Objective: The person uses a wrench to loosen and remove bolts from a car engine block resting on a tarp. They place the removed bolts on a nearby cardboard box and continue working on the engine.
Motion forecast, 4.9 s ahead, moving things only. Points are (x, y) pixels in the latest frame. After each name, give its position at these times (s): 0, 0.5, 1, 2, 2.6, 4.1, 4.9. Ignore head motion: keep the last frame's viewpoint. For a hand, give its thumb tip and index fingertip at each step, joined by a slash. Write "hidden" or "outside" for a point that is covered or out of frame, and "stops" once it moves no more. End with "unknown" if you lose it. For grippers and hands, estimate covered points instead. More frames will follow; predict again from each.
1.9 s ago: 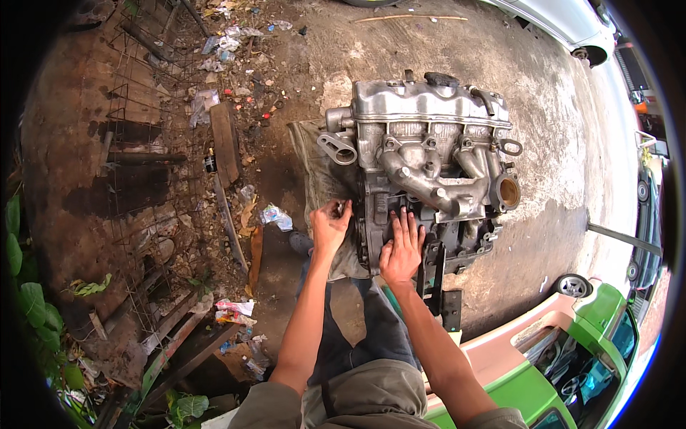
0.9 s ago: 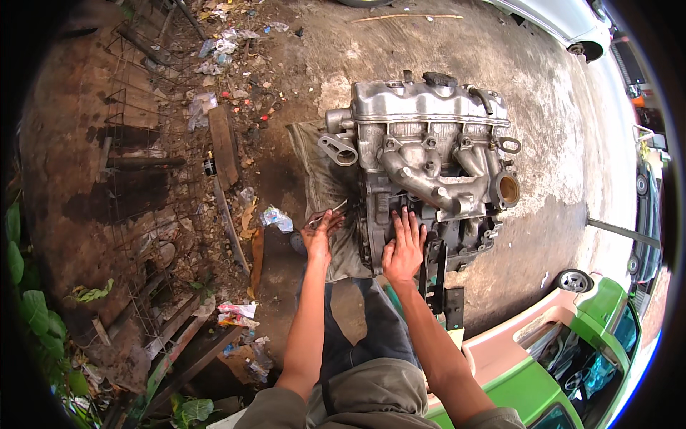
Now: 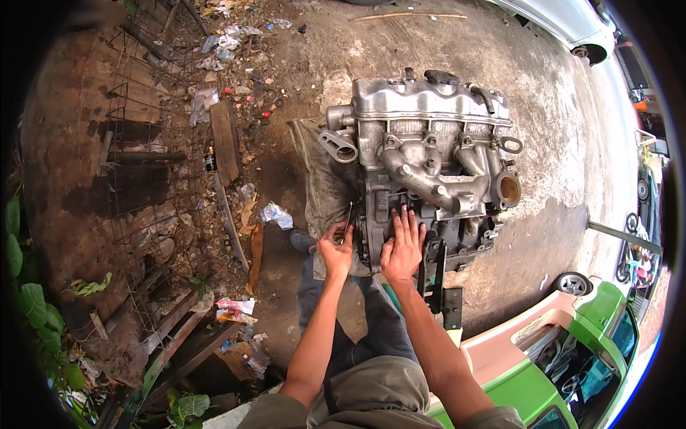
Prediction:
small steel combination wrench: (347, 221) (349, 221) (344, 184) (334, 218) (346, 222) (328, 216) (343, 221)
left hand: (349, 226)/(345, 223) (351, 227)/(348, 223) (347, 178)/(342, 185) (340, 214)/(337, 207) (351, 226)/(348, 213) (336, 211)/(336, 205) (347, 218)/(344, 210)

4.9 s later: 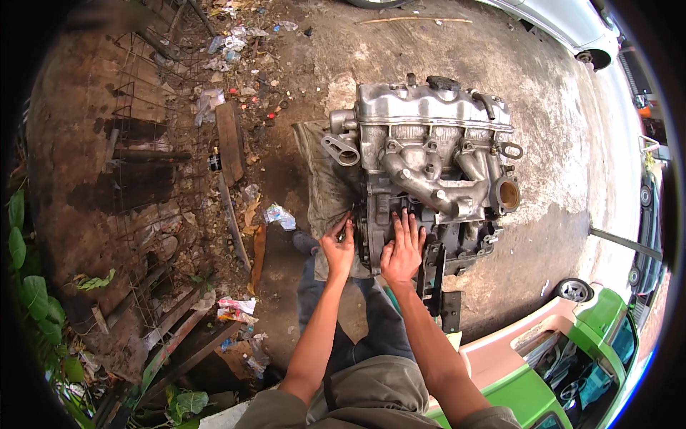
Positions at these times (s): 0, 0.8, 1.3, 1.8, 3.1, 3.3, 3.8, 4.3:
small steel combination wrench: (345, 223) (343, 207) (335, 193) (337, 223) (337, 187) (324, 194) (346, 207) (330, 203)
left hand: (349, 220)/(346, 213) (349, 202)/(347, 204) (335, 179)/(338, 191) (343, 221)/(340, 215) (340, 180)/(340, 192) (328, 185)/(335, 198) (354, 204)/(354, 203) (341, 203)/(341, 204)

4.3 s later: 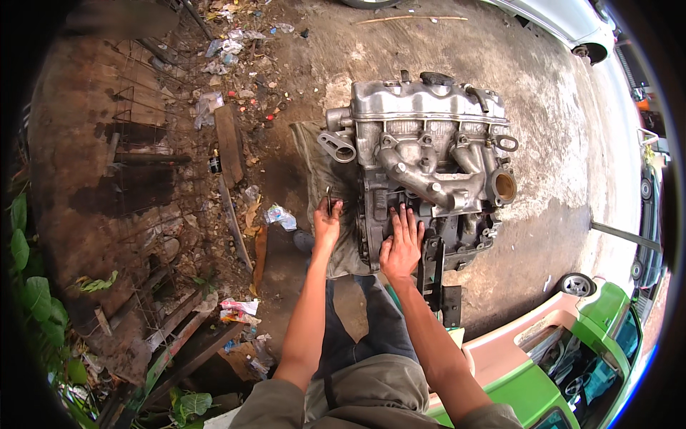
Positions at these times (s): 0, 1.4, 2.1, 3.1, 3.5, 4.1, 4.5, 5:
small steel combination wrench: (329, 202) (358, 311) (451, 307) (500, 316) (533, 316) (528, 343) (506, 369) (488, 379)
short dark engine bolt: hidden hidden hidden (528, 313) (551, 311) (543, 340) (519, 366) (495, 380)
left hand: (340, 201)/(340, 202) (375, 307)/(373, 311) (467, 300)/(460, 300) (517, 312)/(507, 308) (545, 306)/(538, 304) (539, 335)/(533, 331) (514, 363)/(510, 359) (493, 370)/(488, 372)
right hand: (389, 239)/(395, 209) (416, 313)/(426, 303) (485, 310)/(485, 296) (527, 302)/(522, 293) (547, 299)/(542, 294) (543, 328)/(539, 323) (518, 354)/(514, 349) (497, 356)/(492, 352)

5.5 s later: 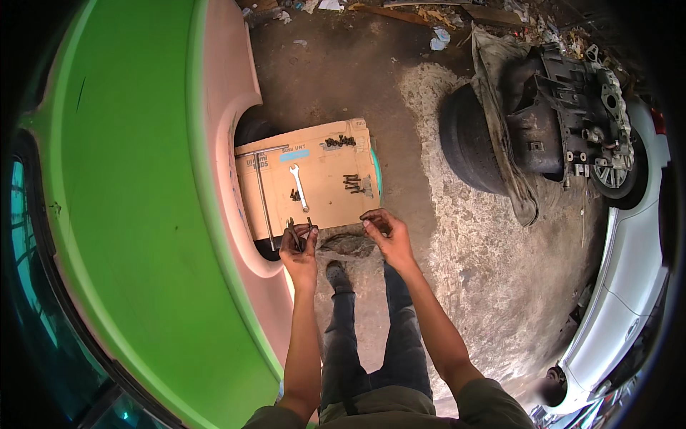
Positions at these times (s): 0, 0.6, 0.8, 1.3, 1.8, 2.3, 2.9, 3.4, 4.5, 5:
small steel combination wrench: (294, 236) (278, 205) (279, 206) (308, 229) (498, 246) (542, 208) (546, 27) (530, 8) (527, 38) (507, 70)
short dark engine bolt: (310, 224) (286, 196) (290, 194) (290, 194) hidden hidden hidden hidden hidden hidden
left hand: (314, 230)/(307, 228) (287, 204)/(282, 199) (285, 204)/(281, 195) (315, 225)/(323, 217) (512, 242)/(508, 243) (553, 207)/(547, 212) (557, 32)/(551, 47) (541, 10)/(538, 25) (515, 28)/(524, 34) (507, 68)/(508, 74)
right hand: (365, 222)/(365, 218) (325, 209)/(325, 207) (327, 213)/(326, 209) (377, 234)/(376, 226) (540, 274)/(534, 264) (568, 265)/(563, 255) (592, 119)/(583, 112) (582, 85)/(576, 81) (565, 76)/(577, 71) (563, 76)/(570, 71)

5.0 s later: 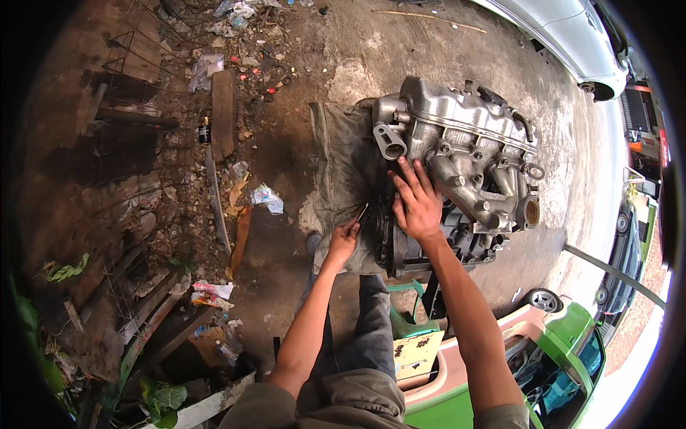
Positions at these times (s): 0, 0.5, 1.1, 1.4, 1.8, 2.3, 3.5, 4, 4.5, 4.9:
small steel combination wrench: (357, 219) (361, 226) (362, 228) (365, 229) (366, 229) (370, 223) (359, 192) (347, 217) (360, 232) (362, 230)
left hand: (358, 224)/(359, 213) (361, 233)/(363, 223) (361, 233)/(364, 222) (363, 234)/(366, 227) (367, 231)/(369, 223) (375, 215)/(373, 229) (362, 181)/(353, 190) (355, 214)/(355, 209) (360, 239)/(360, 223) (361, 238)/(362, 224)

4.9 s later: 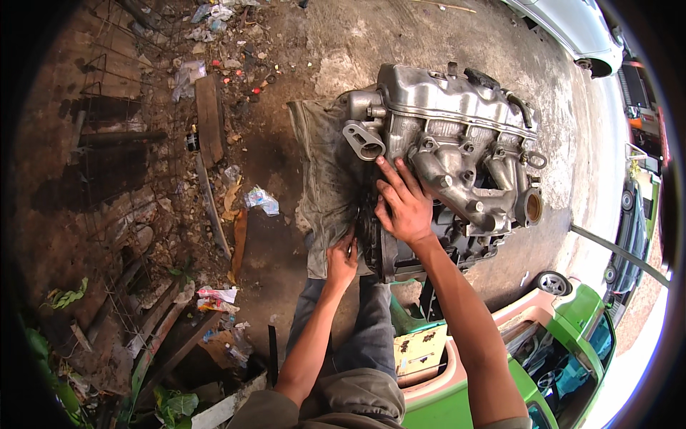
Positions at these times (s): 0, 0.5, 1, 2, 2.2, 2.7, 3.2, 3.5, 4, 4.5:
small steel combination wrench: (354, 231) (357, 231) (357, 231) (340, 235) (349, 232) (352, 226) (354, 219) (355, 228) stops

